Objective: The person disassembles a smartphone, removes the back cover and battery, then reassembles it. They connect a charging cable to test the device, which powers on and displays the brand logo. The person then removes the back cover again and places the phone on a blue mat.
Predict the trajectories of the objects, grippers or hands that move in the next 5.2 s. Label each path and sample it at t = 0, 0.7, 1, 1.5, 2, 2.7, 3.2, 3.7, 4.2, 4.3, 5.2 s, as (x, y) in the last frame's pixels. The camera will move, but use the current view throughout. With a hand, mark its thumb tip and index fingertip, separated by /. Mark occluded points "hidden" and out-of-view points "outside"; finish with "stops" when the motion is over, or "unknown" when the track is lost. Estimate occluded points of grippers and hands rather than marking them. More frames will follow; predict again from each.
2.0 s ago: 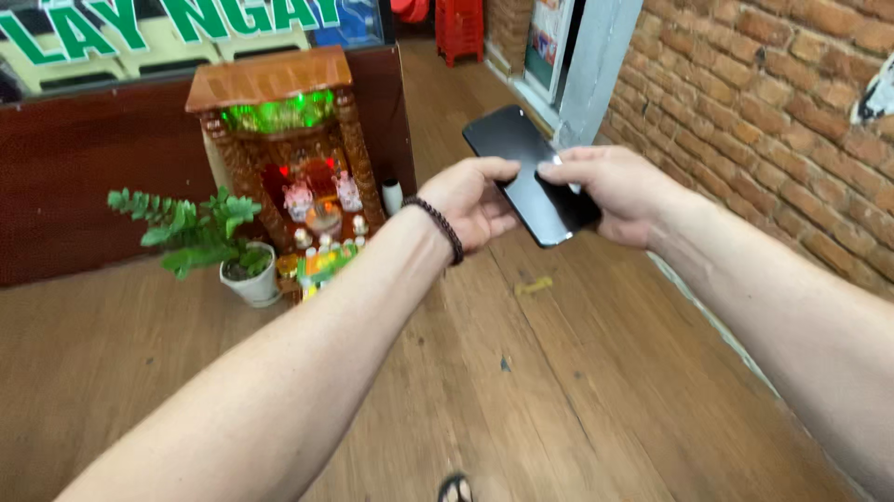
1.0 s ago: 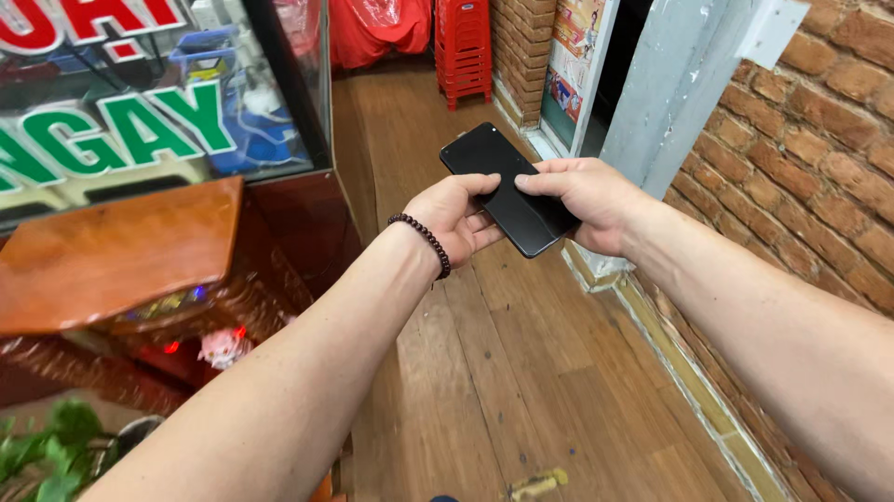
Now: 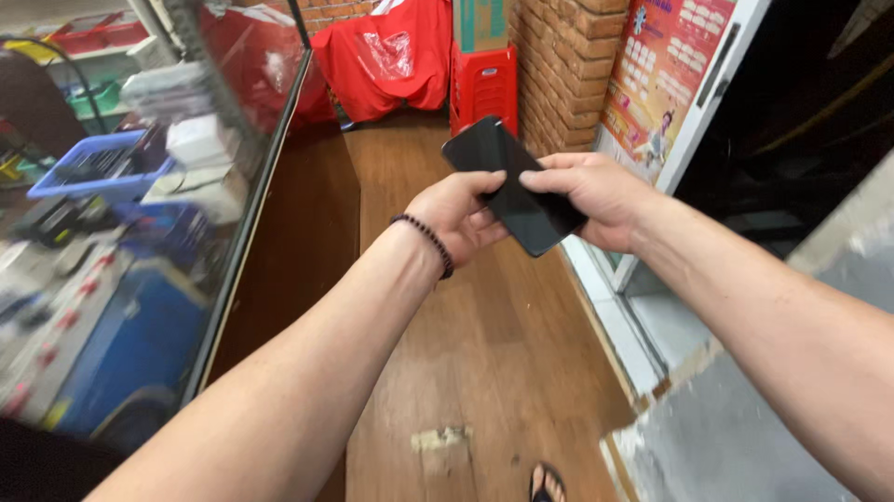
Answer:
black smartphone: (513, 185) (465, 65) (442, 43) (419, 51) (404, 29) (339, 8) (276, 7) (194, 23) (99, 38) (82, 45) outside
left hand: (497, 178)/(509, 177) (457, 61)/(464, 66) (434, 43)/(442, 48) (412, 52)/(417, 53) (398, 32)/(401, 35) (336, 11)/(338, 12) (272, 9)/(273, 11) (186, 22)/(187, 25) (96, 38)/(97, 44) (79, 47)/(80, 52) outside
right hand: (525, 181)/(517, 184) (479, 48)/(474, 53) (458, 30)/(455, 32) (433, 41)/(427, 40) (415, 18)/(409, 21) outside/(342, 1) outside (198, 9)/(189, 15) (106, 26)/(94, 33) (88, 34)/(77, 42) outside

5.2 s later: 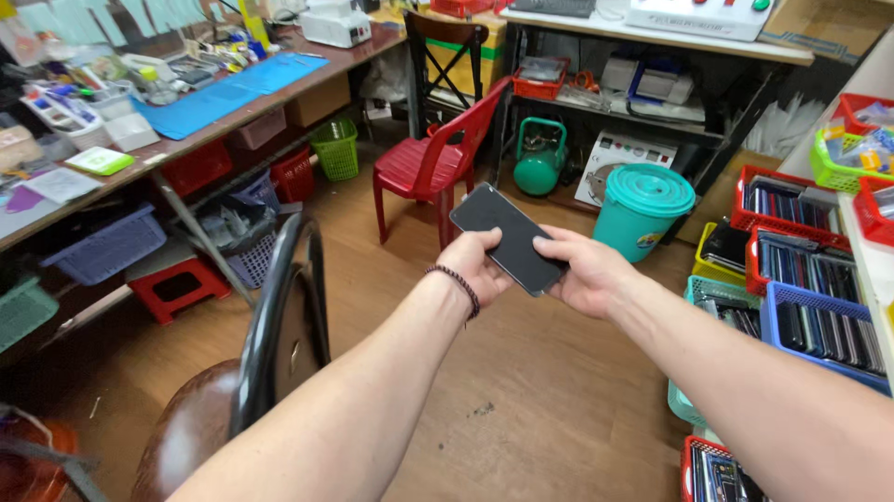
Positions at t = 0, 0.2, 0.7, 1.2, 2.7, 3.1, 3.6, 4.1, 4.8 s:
black smartphone: (510, 238) (500, 201) (412, 139) (306, 111) outside outside outside outside outside
left hand: (494, 233)/(507, 232) (487, 197)/(495, 197) (407, 141)/(414, 138) (298, 113)/(303, 111) outside outside outside outside outside
right hand: (538, 240)/(524, 229) (526, 197)/(513, 188) (436, 130)/(422, 128) (324, 99)/(311, 101) outside outside outside outside outside

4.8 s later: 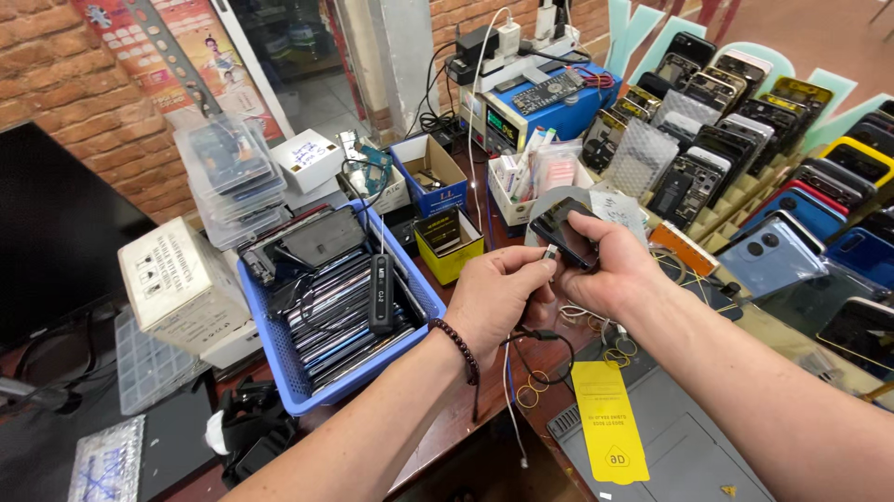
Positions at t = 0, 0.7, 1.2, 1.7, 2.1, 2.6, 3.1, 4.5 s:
black smartphone: (566, 233) (591, 207) (594, 211) (608, 229) (604, 231) (587, 231) (521, 204) (385, 236)
black charging cable: (542, 335) (538, 342) (547, 346) (551, 355) stops
left hand: (551, 262)/(560, 268) (562, 273)/(561, 287) (567, 284)/(570, 294) (564, 262)/(567, 248) (561, 264)/(562, 249) (546, 265)/(544, 249) (507, 225)/(505, 220) (382, 227)/(387, 221)
right hand: (577, 214)/(562, 218) (589, 197)/(569, 200) (587, 207)/(569, 208) (600, 230)/(582, 227) (597, 229)/(574, 233) (580, 228)/(557, 233) (513, 204)/(498, 213) (411, 235)/(410, 234)

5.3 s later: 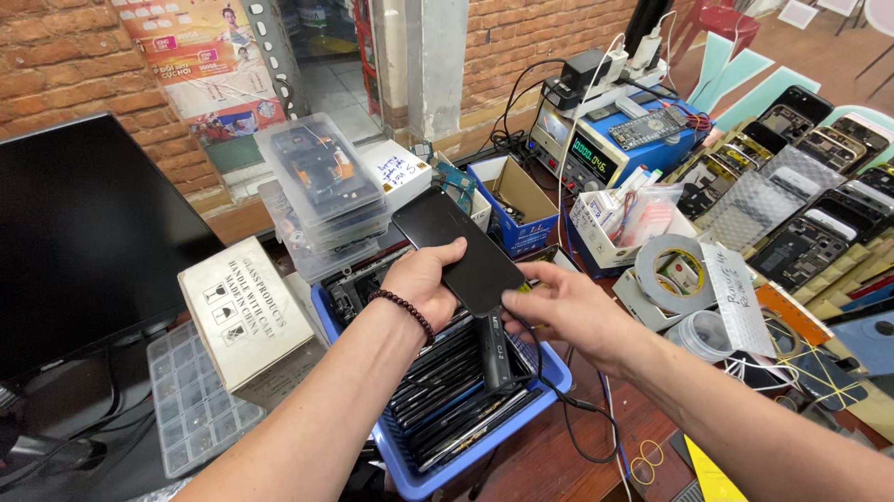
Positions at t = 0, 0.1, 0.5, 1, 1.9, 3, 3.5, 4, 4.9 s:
black smartphone: (458, 251) (460, 250) (472, 263) (473, 264) (491, 272) (536, 267) (543, 263) (512, 272) (524, 263)
black charging cable: (576, 402) (578, 403) (606, 418) stops
silver tape roll: (677, 272) (677, 272) (677, 272) (677, 272) (677, 272) (727, 214) (779, 285) (790, 287) (790, 287)
left hand: (459, 238)/(464, 236) (464, 239)/(469, 236) (476, 254)/(474, 245) (478, 258)/(480, 249) (494, 263)/(496, 252) (541, 253)/(542, 246) (548, 248)/(548, 243) (513, 261)/(514, 253) (535, 248)/(528, 242)
right hand: (510, 301)/(503, 280) (515, 314)/(507, 279) (508, 294)/(504, 271) (505, 291)/(503, 277) (515, 271)/(510, 260) (664, 253)/(676, 228) (701, 295)/(708, 275) (631, 298)/(634, 291) (659, 290)/(660, 290)

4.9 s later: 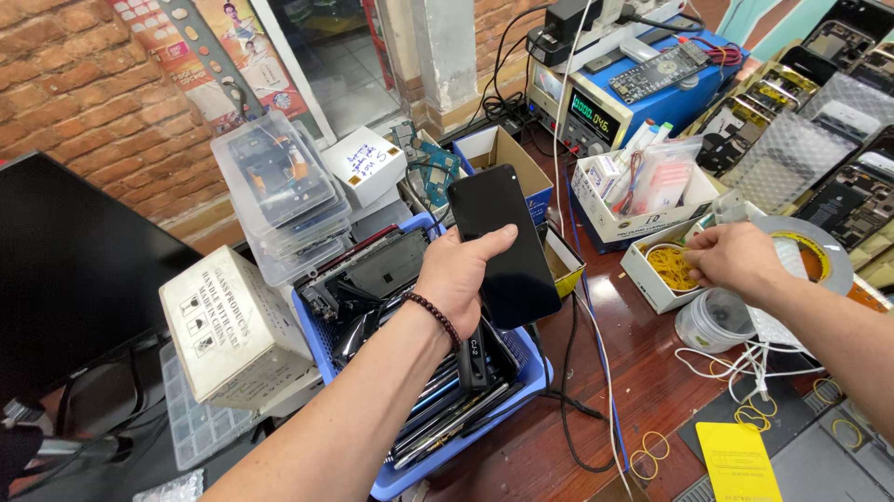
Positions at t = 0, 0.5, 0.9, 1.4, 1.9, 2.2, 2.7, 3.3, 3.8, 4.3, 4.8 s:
black smartphone: (503, 247) (537, 242) (492, 237) (514, 225) (531, 235) (553, 251) (563, 256) (559, 255) (557, 258) (559, 262) (520, 220)
yellow rubber band: hidden (681, 227) (561, 245) (535, 276) (604, 226) (605, 169) (579, 158) (577, 173) (593, 183) (583, 184) (551, 224)
left hand: (512, 230)/(508, 223) (528, 217)/(551, 223) (454, 188)/(535, 188) (487, 172)/(539, 179) (526, 192)/(545, 199) (563, 222)/(572, 217) (577, 223)/(591, 208) (570, 222)/(589, 209) (568, 228)/(589, 212) (574, 236)/(586, 218) (510, 188)/(522, 182)
right hand: (688, 256)/(690, 256) (681, 222)/(679, 224) (576, 235)/(569, 241) (547, 269)/(547, 275) (620, 225)/(614, 225) (622, 170)/(622, 169) (600, 161)/(589, 160) (596, 180)/(593, 176) (610, 196)/(600, 204) (592, 183)/(590, 174) (603, 282)/(598, 290)

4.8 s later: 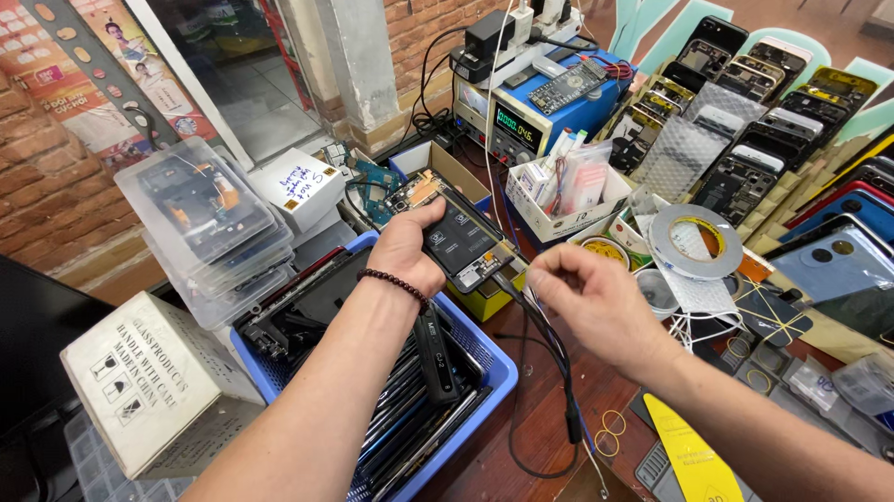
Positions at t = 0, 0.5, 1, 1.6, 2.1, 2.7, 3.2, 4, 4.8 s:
black smartphone: (453, 230) (458, 231) (474, 243) (488, 275) (444, 230) (466, 230) (467, 228) (480, 238) (501, 232)
yellow rubber band: (482, 230) (476, 230) (481, 240) (501, 268) (470, 223) (491, 230) (494, 230) (496, 227) (482, 242)
left hand: (439, 200)/(450, 194) (438, 197)/(455, 185) (467, 203)/(503, 192) (497, 243)/(520, 235) (432, 197)/(446, 186) (456, 197)/(464, 193) (458, 195)/(465, 190) (475, 201)/(484, 200) (490, 224)/(488, 218)
right hand: (534, 279)/(530, 287) (529, 305)/(523, 308) (535, 194)/(511, 194) (513, 176)/(512, 183) (519, 270)/(521, 272) (532, 281)/(537, 243) (540, 277)/(535, 248) (492, 307)/(527, 203) (541, 254)/(529, 257)

